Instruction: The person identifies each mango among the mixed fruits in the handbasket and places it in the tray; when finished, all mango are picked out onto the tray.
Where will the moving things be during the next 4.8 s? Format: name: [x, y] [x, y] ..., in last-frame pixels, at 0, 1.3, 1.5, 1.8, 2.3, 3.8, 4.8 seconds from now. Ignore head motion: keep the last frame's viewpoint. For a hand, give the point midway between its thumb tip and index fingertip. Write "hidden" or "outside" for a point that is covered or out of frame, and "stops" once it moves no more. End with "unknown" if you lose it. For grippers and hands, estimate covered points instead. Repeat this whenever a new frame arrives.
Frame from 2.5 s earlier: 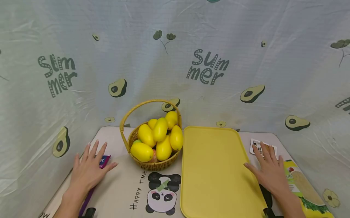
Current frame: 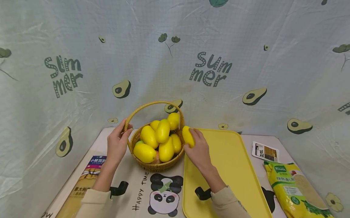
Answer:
yellow mango: [188, 136] [193, 138] [195, 138] [194, 138] hidden [194, 138] [194, 138]
yellow mango: [173, 121] [173, 121] [173, 121] [173, 121] [173, 121] [166, 122] [172, 128]
right hand: [186, 136] [195, 134] [196, 134] [194, 132] [177, 132] [163, 122] [172, 130]

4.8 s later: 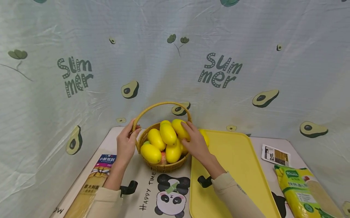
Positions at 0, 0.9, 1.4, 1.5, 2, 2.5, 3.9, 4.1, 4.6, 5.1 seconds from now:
yellow mango: [180, 129] [212, 133] [217, 139] stops
yellow mango: [168, 133] [168, 133] [168, 133] [168, 133] [168, 133] [168, 133] [166, 134] [168, 134] [180, 135] [201, 136]
right hand: [180, 131] [211, 134] [217, 137] [217, 137] [217, 136] [214, 131] [165, 132] [166, 133] [179, 135] [200, 136]

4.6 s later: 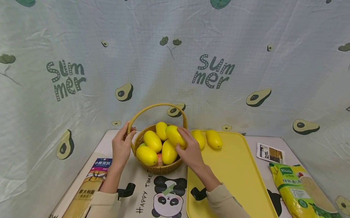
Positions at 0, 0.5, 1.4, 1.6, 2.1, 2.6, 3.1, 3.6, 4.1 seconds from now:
yellow mango: [176, 136] [196, 136] [227, 134] [230, 134] [227, 137] [224, 138] stops
right hand: [175, 136] [196, 136] [227, 133] [231, 134] [228, 136] [225, 138] [227, 134] [222, 130] [197, 134]

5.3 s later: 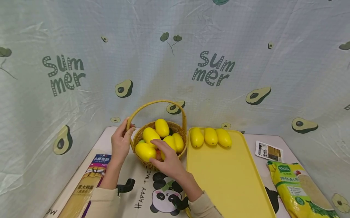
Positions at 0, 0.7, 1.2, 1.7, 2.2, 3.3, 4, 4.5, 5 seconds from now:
yellow mango: [145, 152] [145, 152] [146, 152] [149, 149] [156, 143] [179, 134] [193, 131] [208, 128] [221, 128]
right hand: [147, 151] [142, 155] [145, 154] [150, 150] [157, 145] [179, 135] [194, 132] [208, 129] [223, 129]

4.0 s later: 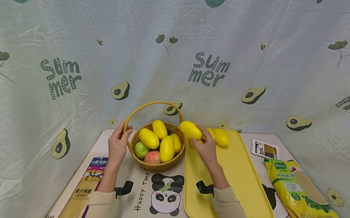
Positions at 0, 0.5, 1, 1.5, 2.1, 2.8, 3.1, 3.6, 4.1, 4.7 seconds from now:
yellow mango: [191, 131] [205, 128] [218, 128] [225, 127] [233, 129] [236, 136] stops
right hand: [191, 132] [206, 129] [220, 128] [227, 127] [235, 129] [238, 135] [237, 138] [236, 137] [234, 136] [230, 132]

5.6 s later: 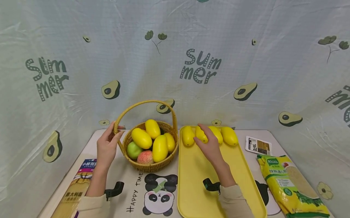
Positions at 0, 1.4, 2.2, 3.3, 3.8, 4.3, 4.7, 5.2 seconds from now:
yellow mango: [160, 148] [159, 148] [159, 143] [168, 139] [173, 139] [178, 139] [183, 140] [185, 146]
right hand: [194, 131] [155, 144] [156, 142] [165, 137] [170, 136] [175, 136] [180, 138] [182, 144]

